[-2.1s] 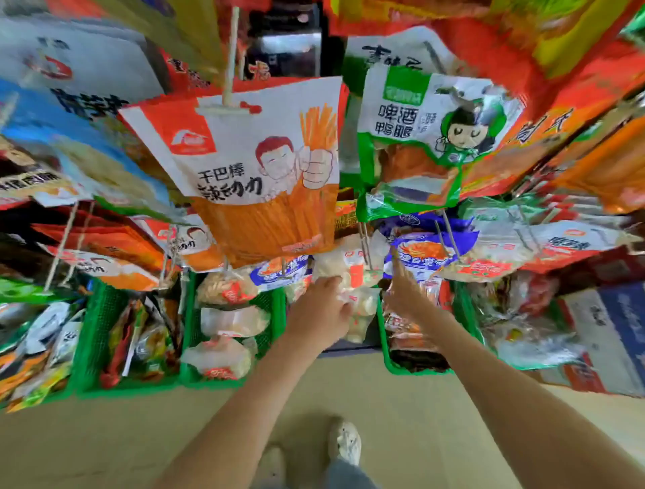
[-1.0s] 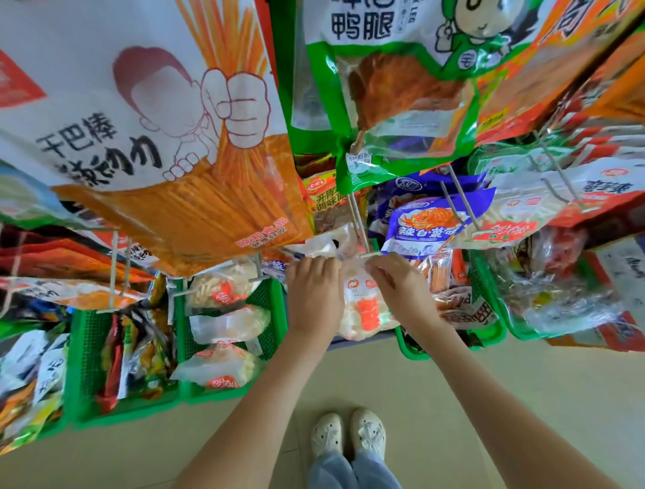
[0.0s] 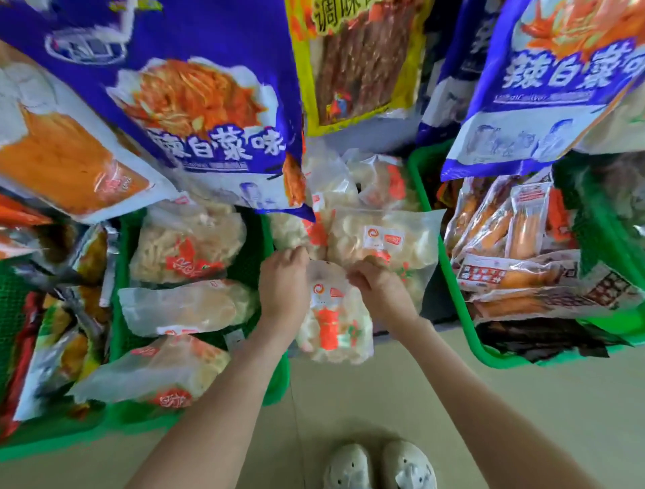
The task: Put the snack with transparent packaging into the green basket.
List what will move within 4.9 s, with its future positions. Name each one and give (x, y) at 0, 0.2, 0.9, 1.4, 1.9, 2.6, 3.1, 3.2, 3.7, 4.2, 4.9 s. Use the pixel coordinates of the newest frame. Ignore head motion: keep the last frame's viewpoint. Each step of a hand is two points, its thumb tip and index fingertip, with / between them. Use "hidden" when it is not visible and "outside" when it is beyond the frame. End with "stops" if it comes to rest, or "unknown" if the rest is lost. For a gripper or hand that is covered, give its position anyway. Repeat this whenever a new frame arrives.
clear bag of pale round chips: (331, 315) (325, 297) (315, 282) (320, 286) (320, 292) stops
clear bag of shrimp sticks with red label: (623, 126) (623, 126) (623, 126) (623, 126) (623, 126) outside outside outside (464, 176) (230, 278) (212, 298)
left hand: (294, 278)/(300, 272) (284, 248)/(289, 247) (316, 312)/(315, 278) (364, 289)/(336, 243) outside outside/(641, 35) outside outside (504, 225)/(515, 223) (225, 353)/(92, 335) (188, 434)/(145, 409)
right hand: (357, 278)/(350, 277) (345, 255)/(338, 255) (331, 313)/(331, 274) (358, 300)/(348, 256) outside outside outside outside (611, 261)/(562, 166) (259, 339)/(247, 257) (204, 337)/(215, 282)

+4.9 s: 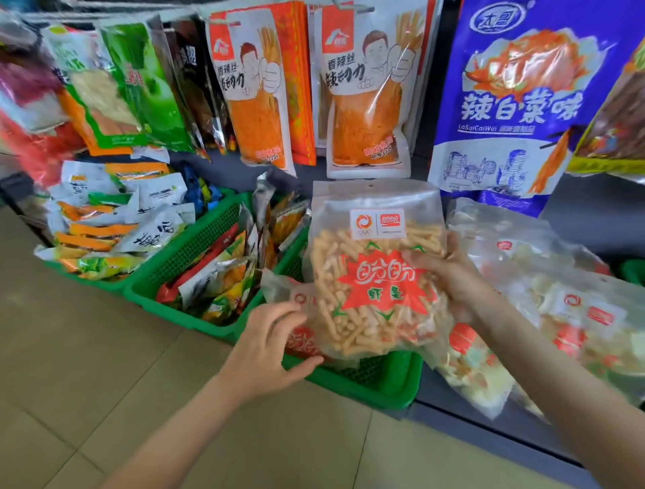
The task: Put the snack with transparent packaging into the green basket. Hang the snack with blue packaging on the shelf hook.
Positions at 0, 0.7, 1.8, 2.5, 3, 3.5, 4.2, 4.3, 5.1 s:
clear bag of shrimp sticks with red label: (378, 272) (336, 310) (356, 313) (365, 301) stops
dark blue spicy cabbage snack packet: (524, 101) (524, 101) (524, 101) (524, 101) (526, 103) (621, 105) outside outside outside
left hand: (325, 350)/(306, 303) (278, 268)/(273, 240) (337, 362)/(359, 305) (496, 219)/(471, 180) (510, 122)/(493, 116) (512, 79)/(540, 70) (626, 75)/(617, 88) outside outside
right hand: (397, 264)/(420, 235) (360, 326)/(392, 288) (381, 375)/(378, 307) (548, 230)/(586, 180) (564, 119)/(603, 93) outside outside outside outside

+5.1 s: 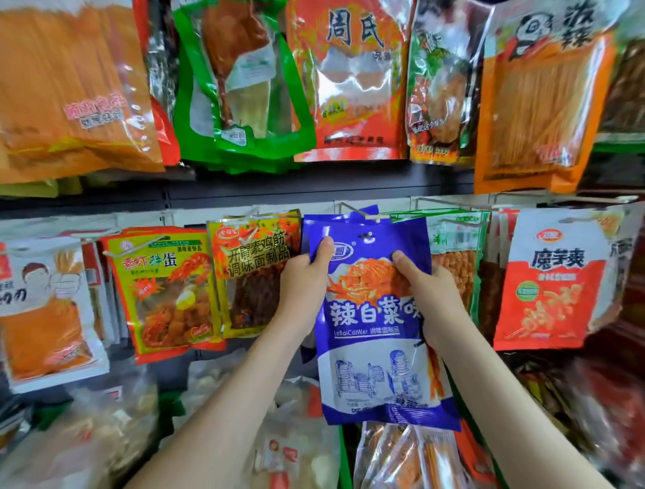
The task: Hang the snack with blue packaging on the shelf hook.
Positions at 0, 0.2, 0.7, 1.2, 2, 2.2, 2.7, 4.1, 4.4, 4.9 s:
dark blue spicy cabbage snack packet: (375, 318) (368, 316) (361, 300) (359, 295) stops
left hand: (334, 233)/(334, 270) (329, 239)/(331, 272) (352, 293)/(340, 254) (234, 335)/(233, 288) outside outside outside outside outside unknown
right hand: (391, 250)/(393, 263) (383, 253)/(386, 270) (376, 258)/(399, 258) (239, 342)/(246, 310) outside outside outside outside outside unknown

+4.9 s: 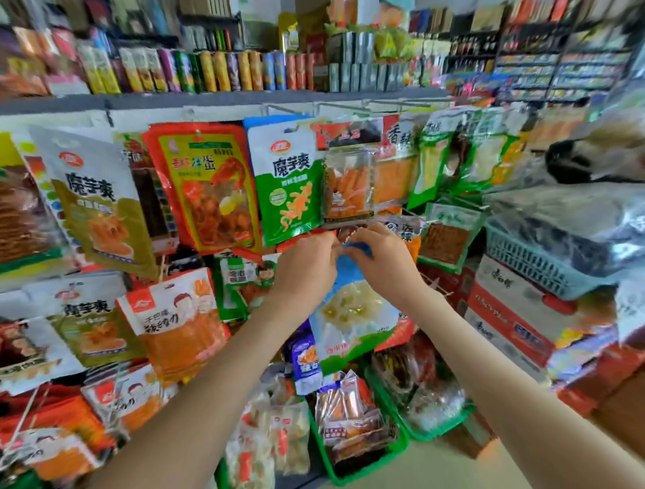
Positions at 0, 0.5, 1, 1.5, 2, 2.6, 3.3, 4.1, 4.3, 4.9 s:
light blue pickled snack packet: (351, 311) (382, 242) (345, 218) (327, 204) (345, 199) (302, 180) (290, 167) (281, 173) stops
green and white konjac snack packet: (287, 181) (287, 181) (287, 181) (287, 182) (297, 211) (247, 265) (274, 232) (271, 274) (266, 304) (180, 411)
left hand: (338, 241)/(334, 247) (384, 179)/(377, 189) (279, 137)/(271, 122) (286, 115)/(283, 125) (288, 135)/(290, 140) (234, 194)/(237, 202) (253, 157)/(257, 163) (257, 210)/(257, 214) (250, 250)/(245, 254) (151, 355)/(139, 375)
right hand: (347, 242)/(346, 237) (389, 181)/(385, 182) (344, 156)/(345, 159) (335, 138)/(331, 141) (348, 128)/(341, 127) (311, 117)/(309, 118) (296, 123)/(298, 134) (265, 220)/(267, 217) (251, 251)/(251, 252) (152, 345)/(156, 350)

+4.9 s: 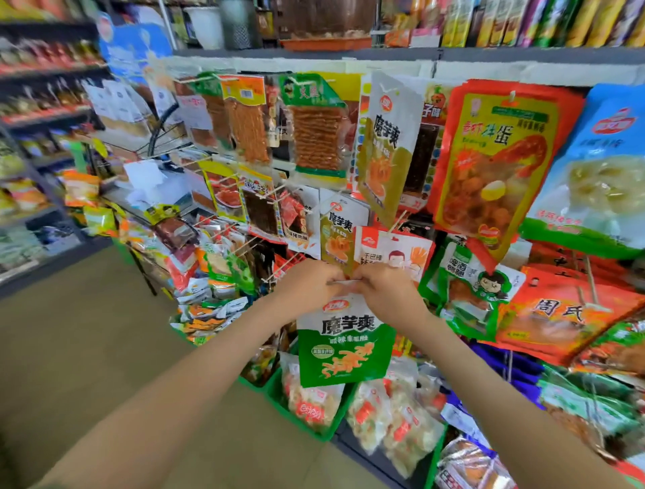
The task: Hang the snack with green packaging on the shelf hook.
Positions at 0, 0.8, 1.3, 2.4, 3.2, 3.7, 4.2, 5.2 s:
green and white konjac snack packet: (345, 338) (208, 245) (224, 231) (197, 223) (177, 202) (178, 196) (175, 204) (173, 204)
yellow-edged red jerky packet: (225, 192) (225, 192) (225, 192) (225, 192) (225, 192) (224, 187) (212, 202) (221, 216)
left hand: (350, 285)/(336, 292) (203, 205)/(202, 213) (223, 199)/(229, 202) (197, 195)/(201, 200) (167, 174)/(169, 180) (172, 171)/(174, 177) stops
right hand: (355, 278)/(355, 284) (212, 209)/(214, 215) (227, 206)/(231, 209) (199, 197)/(203, 196) (191, 191)/(195, 191) (217, 175)/(224, 158) (201, 171)/(202, 172) (219, 189)/(217, 190)

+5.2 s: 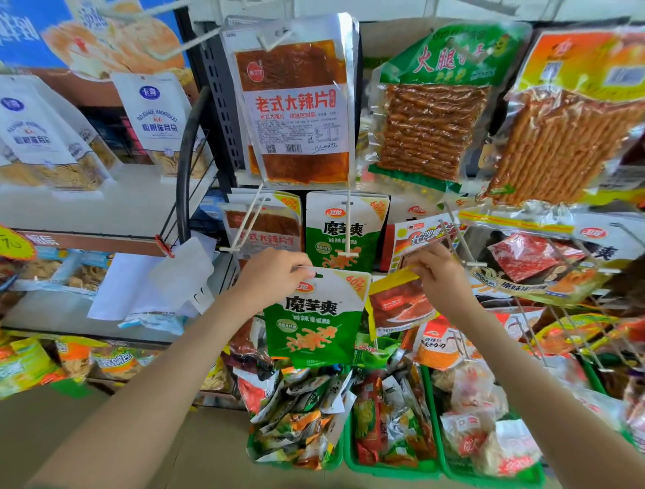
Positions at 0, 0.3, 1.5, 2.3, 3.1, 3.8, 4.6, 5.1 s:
green and white konjac snack packet: (314, 318) (342, 292) (343, 279) (350, 247) (332, 242) stops
yellow-edged red jerky packet: (398, 300) (414, 313) (389, 318) (384, 306) (550, 443) outside outside outside
left hand: (312, 266)/(311, 275) (333, 245)/(333, 253) (340, 234)/(339, 245) (337, 198)/(345, 200) (529, 412)/(530, 414) outside (511, 470)/(494, 439) (365, 385)/(339, 366)
right hand: (420, 265)/(411, 266) (432, 281)/(426, 280) (401, 276)/(398, 278) (401, 267)/(397, 269) (578, 418)/(569, 418) outside (524, 486)/(515, 460) (388, 384)/(371, 352)

